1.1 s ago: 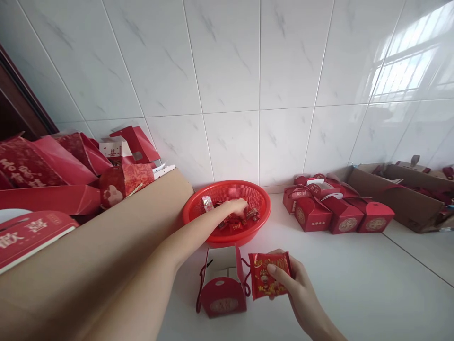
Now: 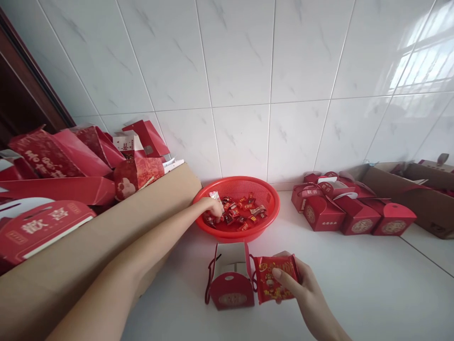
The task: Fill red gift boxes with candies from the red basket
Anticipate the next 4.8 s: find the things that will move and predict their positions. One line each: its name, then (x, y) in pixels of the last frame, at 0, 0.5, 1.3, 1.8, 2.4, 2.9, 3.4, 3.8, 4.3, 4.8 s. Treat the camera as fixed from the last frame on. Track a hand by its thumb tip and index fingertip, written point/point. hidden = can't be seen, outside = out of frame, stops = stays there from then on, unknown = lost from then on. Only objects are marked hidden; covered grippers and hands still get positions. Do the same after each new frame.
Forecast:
pink and white wrapped candy: (215, 198) (231, 198) (245, 199) stops
left hand: (225, 220)/(229, 214) (227, 202)/(228, 200) (220, 216)/(221, 209) (228, 209)/(222, 204) (220, 214)/(222, 212) (218, 219)/(217, 218) (219, 212)/(218, 211) (220, 202)/(223, 202) (225, 207)/(231, 207) (224, 221)/(223, 219)

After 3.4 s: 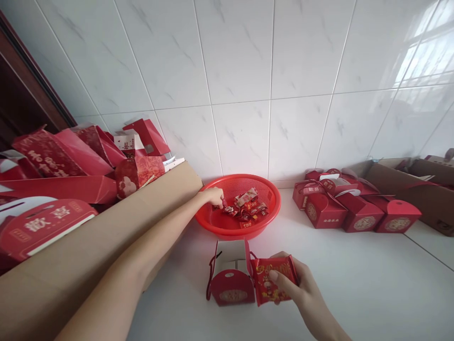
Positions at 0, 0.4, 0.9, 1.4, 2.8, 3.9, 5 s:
handful of dark red wrapped candies: hidden hidden hidden (214, 208) (229, 204) (229, 250) hidden
left hand: (220, 210)/(219, 209) (221, 200)/(224, 200) (225, 205)/(232, 205) (224, 219)/(224, 217) (228, 214)/(226, 210) (240, 241)/(227, 251) (243, 242)/(249, 237)

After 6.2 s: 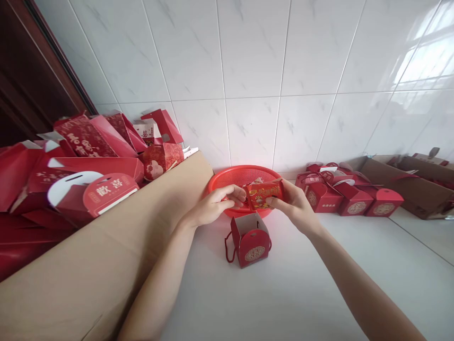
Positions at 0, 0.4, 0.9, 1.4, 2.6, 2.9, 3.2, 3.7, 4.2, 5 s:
red gift box with cord handles: (250, 241) (250, 243) (252, 245) (254, 248) (253, 247) (254, 247) (254, 247) (251, 249) (253, 248) (258, 248)
red and gold snack packet: (265, 195) (250, 216) (260, 228) (252, 230) (248, 237) hidden hidden hidden hidden (265, 233)
left hand: (235, 203)/(247, 198) (237, 212)/(242, 214) (249, 225)/(258, 219) (231, 232)/(243, 227) (231, 233)/(241, 227) (232, 235)/(246, 220) (233, 235)/(246, 222) (254, 226)/(263, 186) (260, 230)/(267, 185) unknown
right hand: (267, 197)/(271, 195) (255, 218)/(253, 215) (265, 231)/(261, 228) (250, 232)/(245, 229) (248, 245)/(254, 239) (255, 245)/(261, 245) (251, 247)/(254, 253) (245, 213)/(247, 212) (254, 217)/(248, 218) (276, 234)/(269, 237)

